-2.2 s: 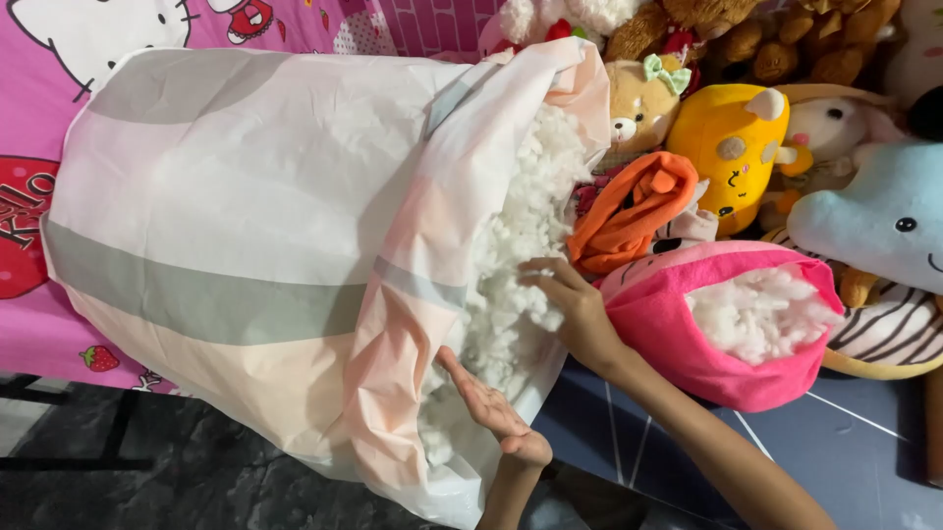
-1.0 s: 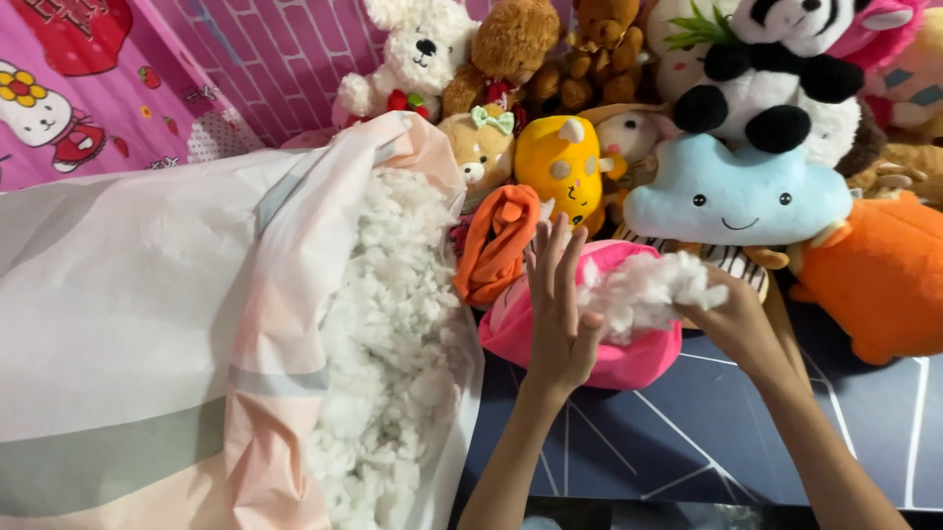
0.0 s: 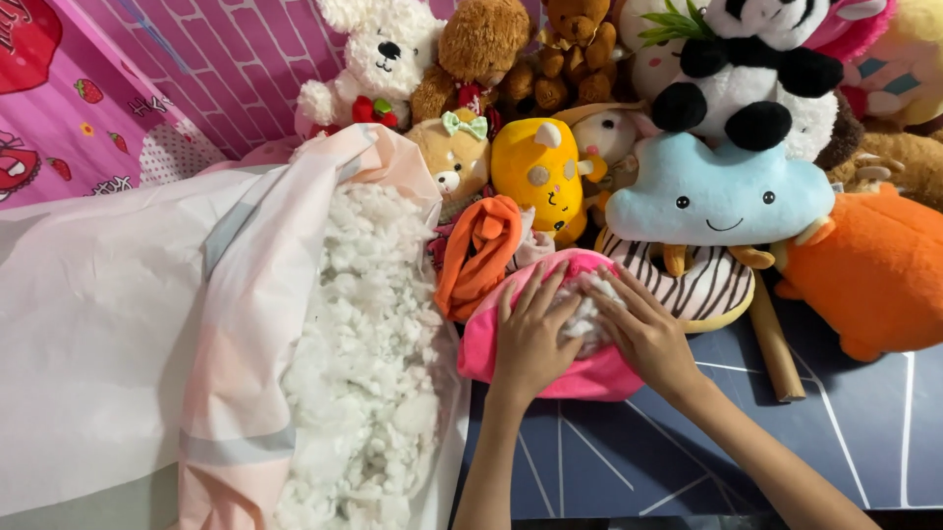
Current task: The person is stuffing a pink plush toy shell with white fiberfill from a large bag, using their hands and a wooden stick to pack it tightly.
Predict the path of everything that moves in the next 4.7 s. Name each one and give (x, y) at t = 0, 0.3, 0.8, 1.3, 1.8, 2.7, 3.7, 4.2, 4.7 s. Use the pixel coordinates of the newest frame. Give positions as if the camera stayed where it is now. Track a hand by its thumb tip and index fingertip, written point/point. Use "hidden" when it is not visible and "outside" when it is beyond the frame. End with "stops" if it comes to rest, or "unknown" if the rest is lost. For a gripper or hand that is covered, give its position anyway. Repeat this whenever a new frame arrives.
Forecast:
pink plush toy shell: (557, 331) (559, 326) (558, 326) (562, 327) (565, 334) (565, 339) (563, 333) (565, 334) (585, 335)
handful of white fiberfill: (589, 309) (559, 314) (561, 324) (565, 319) hidden hidden hidden hidden hidden
left hand: (578, 332)/(581, 300) (526, 291)/(537, 258) (542, 306)/(544, 308) (549, 311)/(549, 277) (540, 302)/(552, 288) (587, 324)/(551, 304) (558, 379)/(564, 367) (538, 377)/(542, 365) (565, 367)/(553, 356)
right hand: (596, 312)/(585, 292) (584, 310)/(573, 302) (565, 319)/(543, 301) (602, 329)/(571, 300) (599, 310)/(599, 274) (621, 294)/(618, 277) (598, 386)/(594, 341) (631, 387)/(636, 370) (659, 355)/(662, 333)

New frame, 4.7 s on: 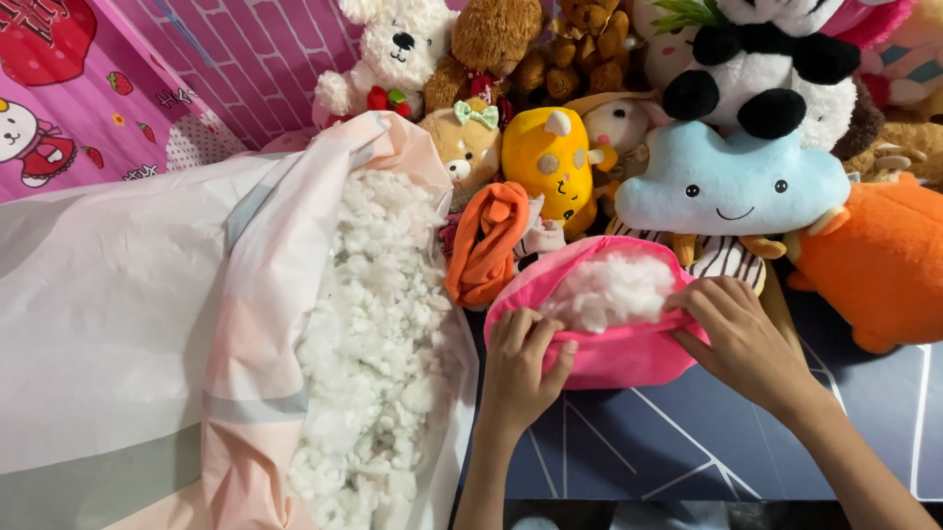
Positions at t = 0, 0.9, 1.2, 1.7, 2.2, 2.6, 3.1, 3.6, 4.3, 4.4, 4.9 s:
left hand: (571, 343)/(560, 334) (557, 349)/(568, 340) (548, 342)/(569, 337) (564, 321)/(569, 314) (549, 300)/(539, 279) (561, 299)/(549, 278) (542, 271)/(530, 257) (535, 309)/(532, 270) (579, 347)/(561, 344) (577, 348)/(564, 346) (586, 354)/(564, 311)
right hand: (666, 336)/(670, 314) (672, 329)/(675, 319) (675, 324)/(698, 342) (655, 318)/(660, 319) (647, 300)/(653, 294) (649, 307)/(631, 292) (631, 266)/(615, 268) (671, 301)/(648, 275) (649, 331)/(655, 330) (654, 330)/(660, 327) (655, 332)/(655, 316)

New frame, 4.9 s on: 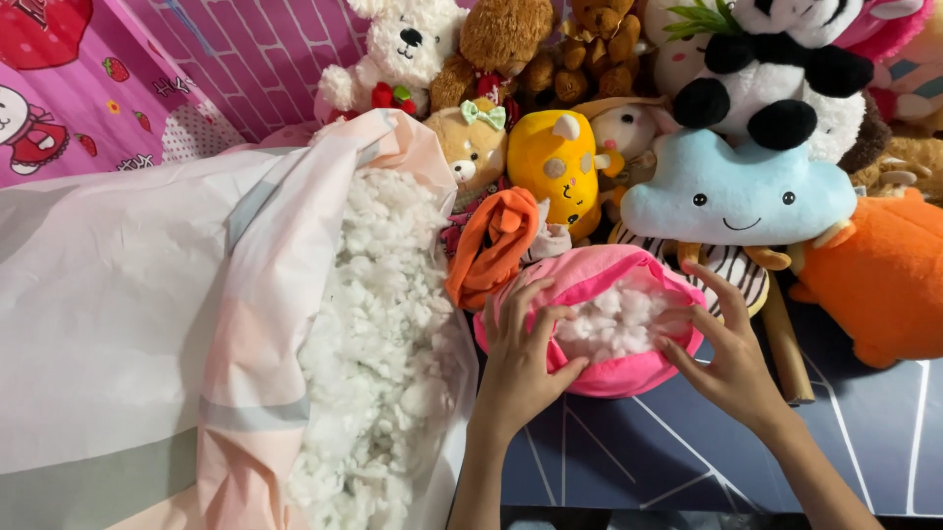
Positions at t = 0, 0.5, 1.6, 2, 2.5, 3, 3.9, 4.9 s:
handful of white fiberfill: hidden hidden hidden hidden (420, 359) (417, 345) (632, 312) (588, 304)
left hand: (590, 362)/(570, 319) (584, 358)/(573, 309) outside/(325, 511) outside/(324, 504) (401, 505)/(339, 470) (466, 506)/(403, 488) (601, 319)/(586, 313) (585, 313)/(588, 292)
right hand: (660, 342)/(660, 326) (669, 340)/(657, 304) (414, 431)/(373, 402) (433, 376)/(396, 370) (416, 369)/(411, 346) (407, 349)/(421, 322) (610, 353)/(607, 316) (602, 317)/(583, 283)

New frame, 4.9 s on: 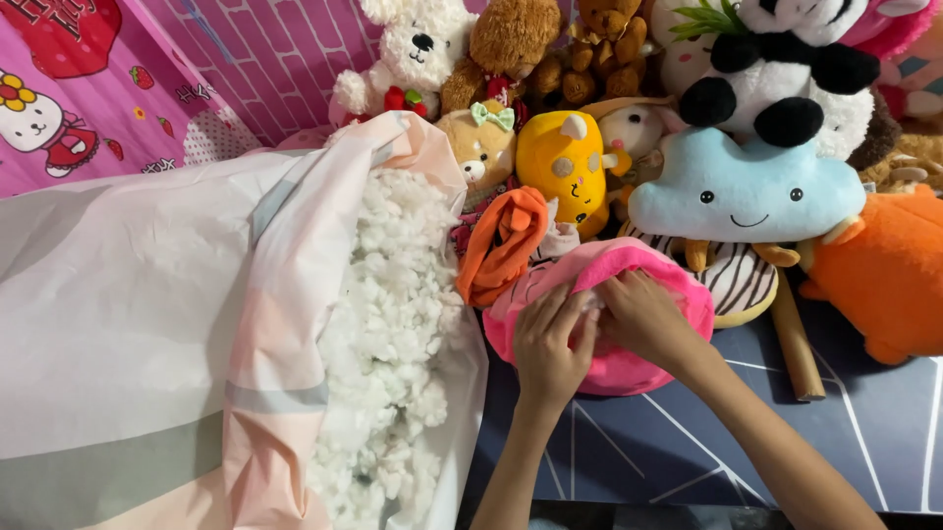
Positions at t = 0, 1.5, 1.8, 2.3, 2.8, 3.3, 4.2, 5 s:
large clump of white fiberfill: hidden hidden hidden hidden (407, 365) (420, 337) (575, 262) (749, 244)
left hand: (588, 311)/(590, 290) (519, 367)/(499, 325) (420, 494)/(361, 455) (400, 494)/(353, 448) (400, 487)/(353, 440) (411, 471)/(363, 423) (479, 431)/(415, 362) (560, 314)/(534, 280)
right hand: (607, 317)/(588, 283) (660, 351)/(651, 315) (527, 432)/(499, 404) (396, 420)/(373, 368) (438, 375)/(401, 358) (446, 363)/(432, 331) (603, 284)/(614, 237) (764, 260)/(795, 213)

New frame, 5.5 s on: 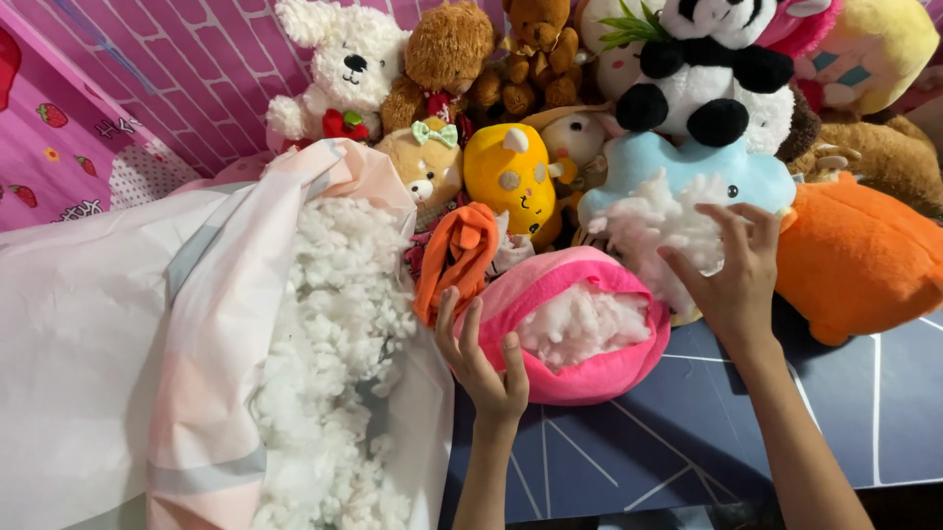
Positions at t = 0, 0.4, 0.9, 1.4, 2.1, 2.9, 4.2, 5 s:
large clump of white fiberfill: (660, 236) (669, 240) (651, 252) (684, 217) (704, 209) (743, 173) (604, 284) (617, 275)
left hand: (503, 333)/(478, 303) (504, 329)/(479, 300) (518, 318)/(514, 307) (526, 315)/(524, 305) (521, 315)/(522, 303) (511, 314)/(523, 303) (511, 304)/(513, 306) (538, 308)/(530, 294)
right hand: (662, 249)/(701, 209) (718, 252)/(760, 184) (654, 257)/(659, 216) (708, 194)/(738, 210) (734, 193)/(745, 159) (773, 183)/(782, 171) (598, 298)/(604, 278) (560, 325)/(565, 289)

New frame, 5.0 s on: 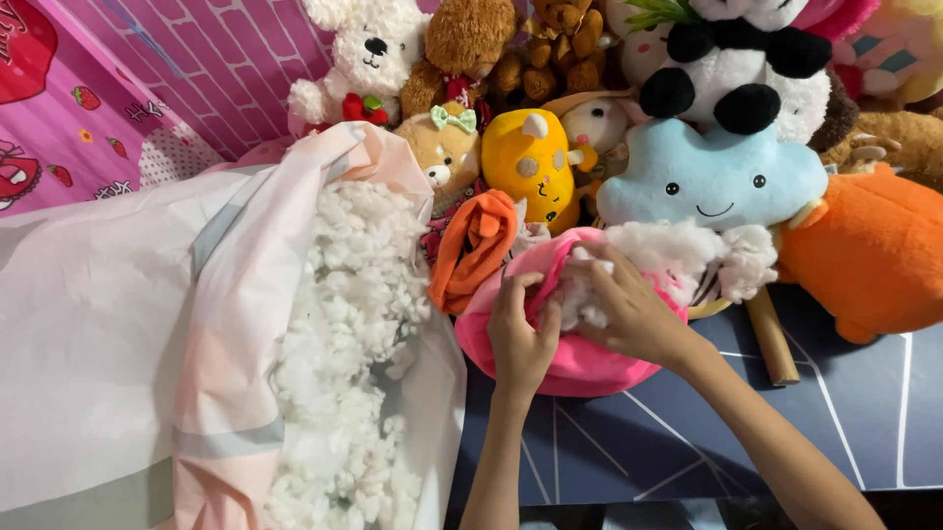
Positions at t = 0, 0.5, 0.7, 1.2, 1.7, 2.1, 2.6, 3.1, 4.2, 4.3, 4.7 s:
large clump of white fiberfill: (634, 265) (632, 263) (632, 267) (634, 268) (610, 276) (611, 278) (576, 290) (577, 295) (583, 305) (583, 305) (575, 309)
small tuft of white fiberfill: hidden hidden hidden hidden hidden hidden (647, 247) (647, 247) (661, 239) (683, 233) (629, 265)
left hand: (552, 298)/(544, 283) (551, 297)/(542, 290) (534, 287)/(528, 291) (543, 299)/(544, 286) (533, 293)/(537, 288) (530, 292)/(536, 287) (504, 287)/(519, 296) (515, 285)/(527, 282) (513, 288)/(530, 289) (513, 288)/(528, 289) (506, 291)/(523, 285)
right hand: (573, 314)/(579, 278) (564, 333)/(562, 272) (552, 323)/(559, 312) (572, 315)/(577, 268) (641, 295)/(636, 238) (668, 274)/(642, 249) (538, 342)/(530, 329) (565, 340)/(549, 314) (662, 262)/(646, 244) (678, 251)/(665, 227) (629, 293)/(622, 254)

